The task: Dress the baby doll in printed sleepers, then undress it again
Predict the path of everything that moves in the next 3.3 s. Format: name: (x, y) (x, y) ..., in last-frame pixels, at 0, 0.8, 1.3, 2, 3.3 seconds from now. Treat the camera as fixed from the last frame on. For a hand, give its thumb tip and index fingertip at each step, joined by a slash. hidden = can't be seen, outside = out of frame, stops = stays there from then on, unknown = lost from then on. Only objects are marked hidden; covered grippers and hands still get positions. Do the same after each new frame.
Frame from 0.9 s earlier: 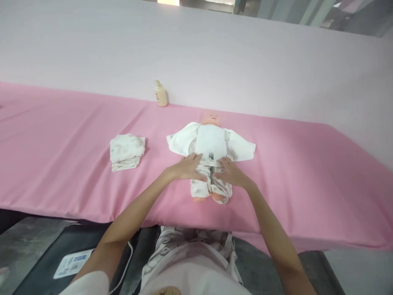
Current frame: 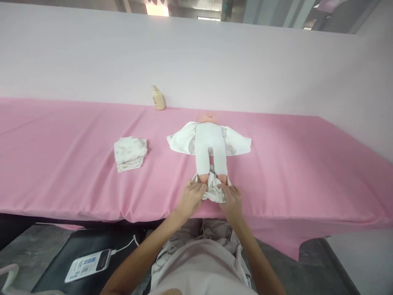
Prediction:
green-printed baby pants: (213, 189) (192, 221) (232, 220) (223, 203) (230, 208)
left hand: (203, 191)/(204, 193) (183, 231)/(186, 202) (202, 218)/(208, 200) (183, 186)/(194, 185) (216, 233)/(221, 212)
right hand: (220, 192)/(215, 187) (249, 223)/(255, 232) unknown

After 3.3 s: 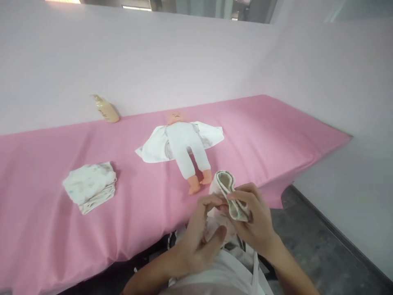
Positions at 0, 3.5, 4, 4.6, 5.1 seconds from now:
green-printed baby pants: (227, 197) (97, 153) stops
green-printed baby shirt: (204, 134) (204, 134) (201, 137) (175, 146) (184, 148)
left hand: (224, 225)/(221, 204) (103, 145)/(98, 148) (161, 137)/(161, 137) (163, 142)/(163, 138) (191, 135)/(180, 131)
right hand: (227, 211)/(225, 199) (201, 156)/(197, 160) (164, 136)/(163, 132) (175, 124)/(173, 116) (196, 125)/(192, 125)

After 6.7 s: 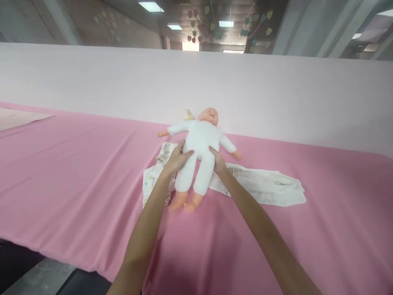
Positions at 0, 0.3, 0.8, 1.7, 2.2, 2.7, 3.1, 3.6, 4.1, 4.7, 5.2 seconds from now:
baby doll with white body: (202, 139) (199, 139) (199, 143) (210, 154) stops
green-printed baby shirt: (255, 184) (255, 184) (255, 184) (312, 278) hidden outside outside outside hidden outside outside
left hand: (195, 151)/(192, 139) (193, 159)/(188, 147) (190, 163)/(192, 153) outside unknown
right hand: (210, 146)/(205, 148) (206, 143)/(202, 149) (203, 147)/(200, 149) outside unknown

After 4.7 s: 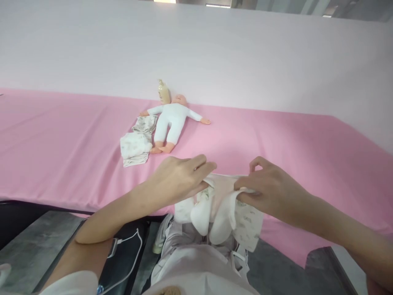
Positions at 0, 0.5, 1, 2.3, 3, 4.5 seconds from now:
green-printed baby shirt: (220, 206) (213, 190) (211, 176) (220, 161) (203, 172) (209, 218)
left hand: (204, 174)/(204, 173) (208, 171)/(197, 175) (218, 154)/(217, 151) (214, 162)/(214, 136) (201, 154)/(194, 152) (192, 233)/(196, 248)
right hand: (236, 184)/(239, 195) (229, 168)/(237, 175) (216, 146)/(215, 138) (223, 154)/(215, 127) (219, 191)/(216, 187) (249, 220)/(233, 221)

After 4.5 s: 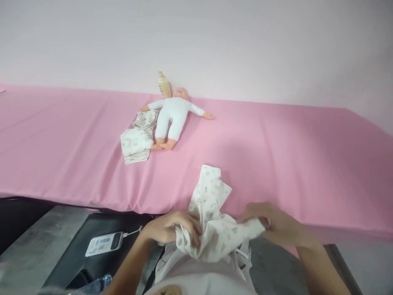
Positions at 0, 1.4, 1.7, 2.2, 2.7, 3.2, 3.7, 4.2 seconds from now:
green-printed baby shirt: (212, 221) (211, 184) (211, 184) (152, 111) (146, 116) stops
peach-printed baby shirt: (136, 141) (136, 141) (136, 141) (136, 141) (136, 141) (134, 140) (126, 135) hidden
folded white printed garment: (136, 157) (136, 157) (136, 157) (136, 157) (136, 157) (136, 158) (136, 158) (137, 175)
left hand: (193, 238)/(198, 253) (215, 213)/(219, 194) (212, 208)/(216, 192) (153, 110)/(148, 111) (149, 123)/(148, 118) (150, 153)/(147, 137) (122, 130)/(119, 112) (88, 152)/(117, 67)
right hand: (255, 223)/(237, 225) (220, 200)/(219, 188) (217, 206)/(213, 190) (230, 197)/(224, 189) (223, 194)/(219, 198) (231, 216)/(224, 215) (228, 225)/(221, 230) (166, 189)/(174, 166)

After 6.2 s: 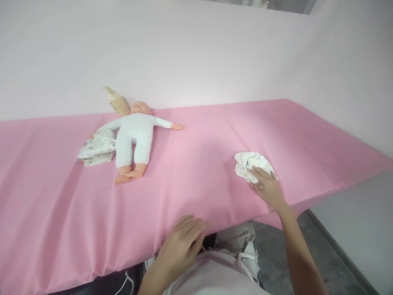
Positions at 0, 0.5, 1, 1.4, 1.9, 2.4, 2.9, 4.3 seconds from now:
peach-printed baby shirt: (252, 166) (235, 126) (191, 156) (186, 160) (189, 161) (188, 158) (196, 164) (193, 185)
left hand: (203, 234)/(213, 229) (179, 195)/(188, 180) (174, 136)/(174, 133) (183, 130)/(181, 130) (177, 132)/(177, 135) (178, 136)/(169, 142) (180, 151)/(185, 144) (121, 153)/(120, 164)
right hand: (256, 181)/(250, 170) (260, 128)/(255, 121) (194, 125)/(192, 120) (187, 131)/(183, 132) (197, 140)/(194, 139) (195, 132)/(192, 139) (197, 140)/(195, 138) (239, 137)/(243, 140)

